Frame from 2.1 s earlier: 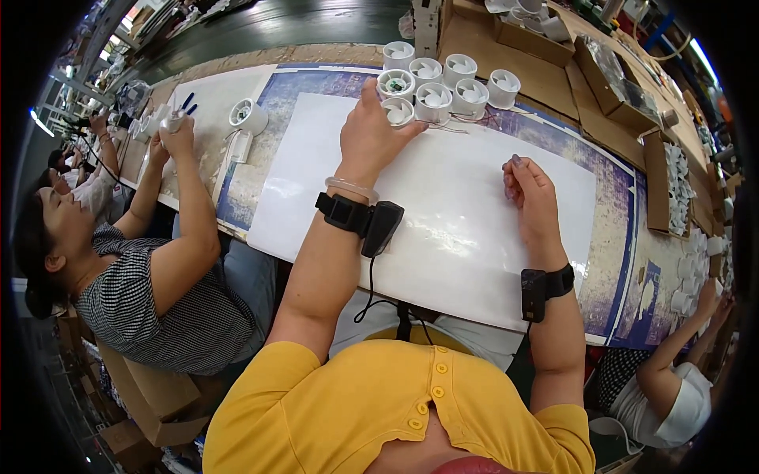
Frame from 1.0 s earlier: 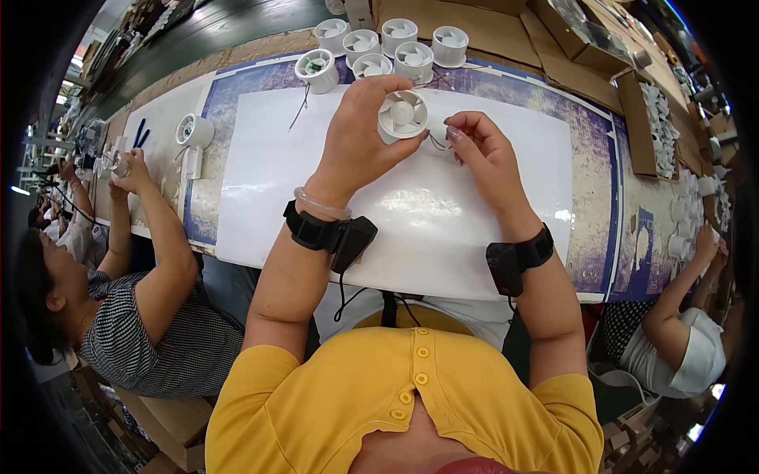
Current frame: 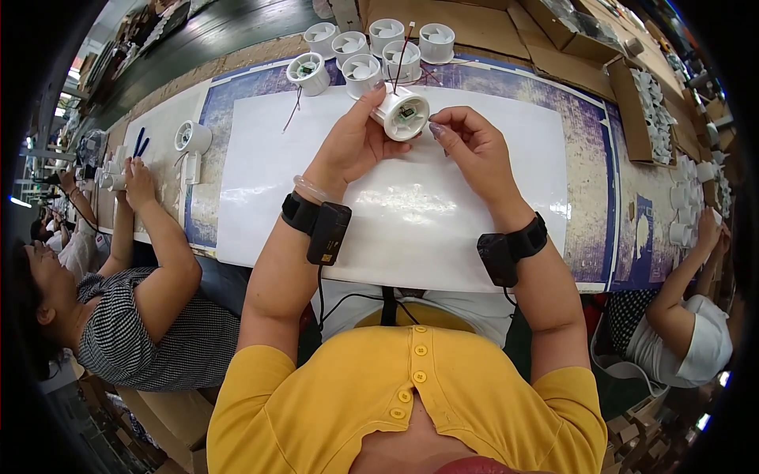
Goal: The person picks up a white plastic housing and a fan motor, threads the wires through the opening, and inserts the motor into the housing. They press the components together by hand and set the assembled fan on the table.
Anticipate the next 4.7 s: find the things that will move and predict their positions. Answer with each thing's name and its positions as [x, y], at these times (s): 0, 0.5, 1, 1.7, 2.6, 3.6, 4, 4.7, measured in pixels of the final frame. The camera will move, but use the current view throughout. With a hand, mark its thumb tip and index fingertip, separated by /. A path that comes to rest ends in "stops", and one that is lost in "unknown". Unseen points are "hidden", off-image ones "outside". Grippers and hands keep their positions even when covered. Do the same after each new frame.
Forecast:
white round fan housing with wires: [402, 114] [365, 102] [359, 109] stops
left hand: [376, 86]/[408, 96] [378, 117]/[361, 78] [349, 187]/[347, 158] [234, 218]/[228, 225] [243, 134]/[258, 103] [228, 219]/[241, 185] [264, 263]/[258, 236] [258, 240]/[255, 237]

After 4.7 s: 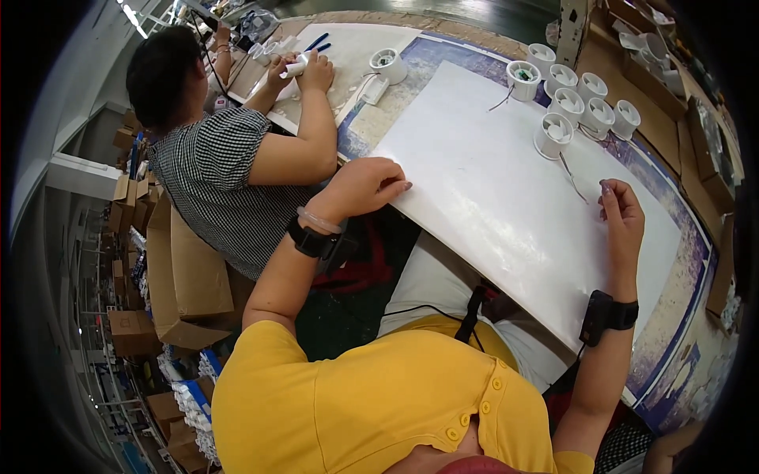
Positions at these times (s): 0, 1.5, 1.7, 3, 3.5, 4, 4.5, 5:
white fan housing with green circuit board: [523, 79] [523, 79] [523, 79] [523, 79] [523, 79] [521, 80] [515, 88] [507, 85]
left hand: [407, 182]/[404, 178] [313, 94]/[307, 87] [323, 86]/[300, 70] [507, 36]/[508, 20] [506, 68]/[498, 45] [526, 96]/[519, 66] [525, 107]/[526, 73] [545, 140]/[555, 102]
right hand: [605, 187]/[599, 183] [620, 185]/[615, 175] [629, 183]/[626, 170] [644, 183]/[643, 177] [622, 184]/[622, 182] [612, 183]/[613, 181] stops

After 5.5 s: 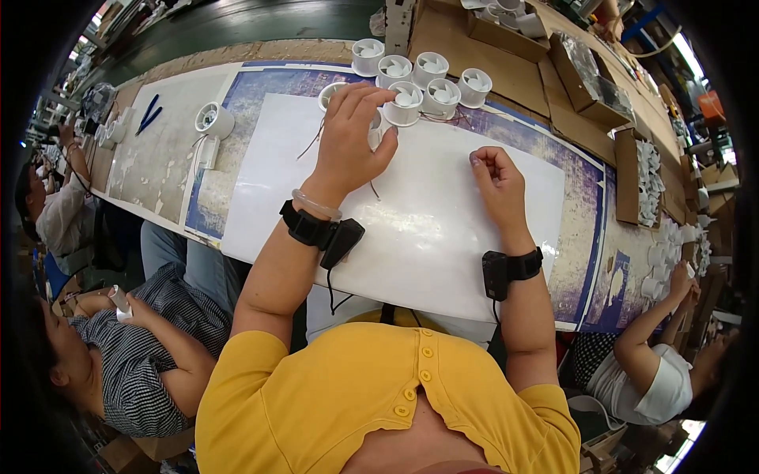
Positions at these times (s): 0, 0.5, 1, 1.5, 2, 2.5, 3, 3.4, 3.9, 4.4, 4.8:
white round fan housing with wires: [371, 124] [362, 126] [354, 127] stops
white round fan housing with wires: [474, 87] [474, 87] [440, 98] stops
white round fan housing with wires: [441, 97] [441, 97] [410, 113] stops
white round fan housing with wires: [403, 101] [403, 101] [374, 93] stops
left hand: [387, 130]/[391, 98] [400, 135]/[408, 118] [413, 151]/[416, 142] [421, 170]/[428, 152] [422, 175]/[433, 160] [419, 168]/[429, 156] [417, 169]/[427, 160] [422, 156]/[435, 132] [415, 156]/[434, 132] stops
right hand: [476, 161]/[475, 156] [499, 102]/[511, 87] [460, 83]/[457, 79] [497, 112]/[479, 107] [507, 125]/[481, 116] [490, 130]/[473, 123] [485, 134]/[468, 129] [499, 124]/[463, 122] [496, 125]/[463, 122] [493, 127]/[461, 123] [488, 127]/[458, 122]

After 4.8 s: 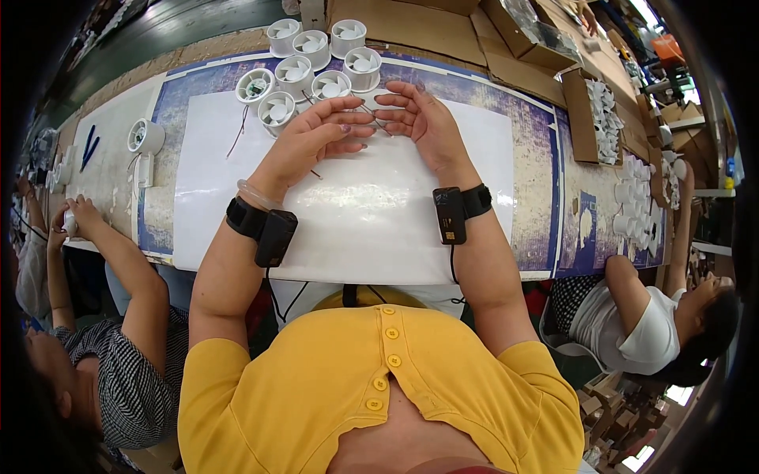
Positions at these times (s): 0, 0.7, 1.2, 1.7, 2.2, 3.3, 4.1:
left hand: [344, 125]/[360, 102] [344, 125]/[360, 100] [356, 128]/[362, 104] [357, 134]/[361, 105] [357, 134]/[360, 102] [366, 132]/[359, 97] [361, 130]/[359, 101]
right hand: [419, 84]/[387, 86] [416, 86]/[388, 88] [382, 121]/[371, 108] [366, 141]/[358, 125] [368, 140]/[358, 127] [374, 128]/[370, 126] [372, 122]/[361, 121]

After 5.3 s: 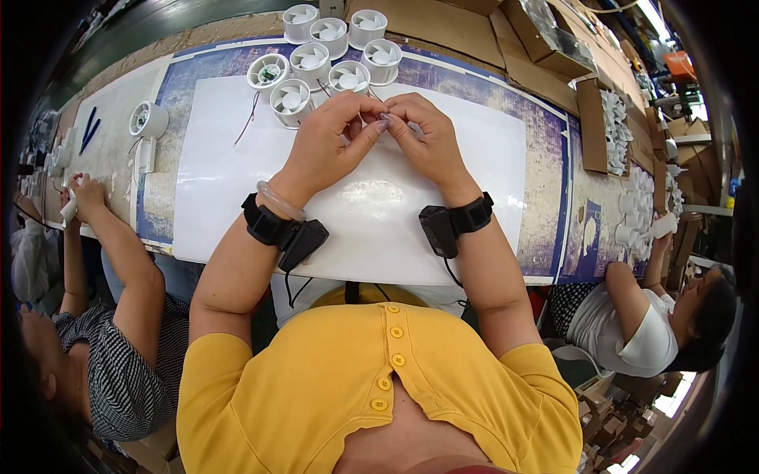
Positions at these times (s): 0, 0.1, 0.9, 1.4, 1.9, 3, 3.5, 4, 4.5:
left hand: [376, 125]/[380, 113] [377, 126]/[379, 114] [378, 124]/[379, 116] [376, 125]/[379, 116] [380, 126]/[380, 115] [371, 113]/[377, 116] [356, 95]/[366, 115] stops
right hand: [387, 120]/[382, 117] [386, 121]/[383, 116] [383, 126]/[382, 122] [382, 125]/[377, 124] [383, 124]/[377, 123] [384, 118]/[379, 127] [469, 78]/[460, 110] [467, 81]/[462, 112] unknown

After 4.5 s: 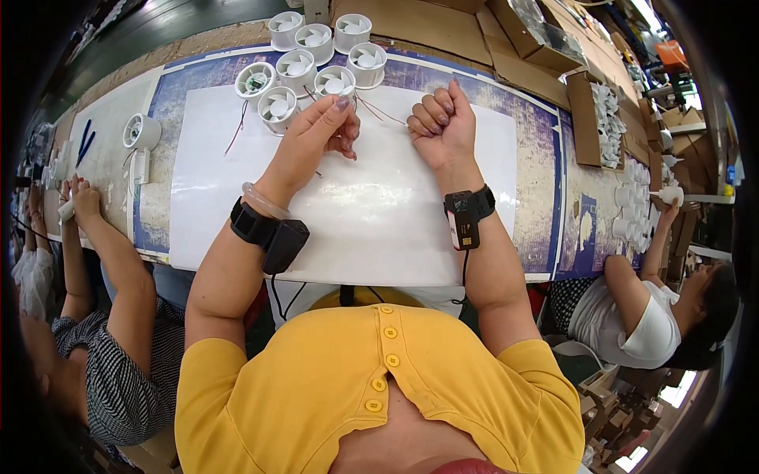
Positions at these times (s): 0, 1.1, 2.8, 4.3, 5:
left hand: [341, 99]/[352, 125] [310, 80]/[306, 118] unknown

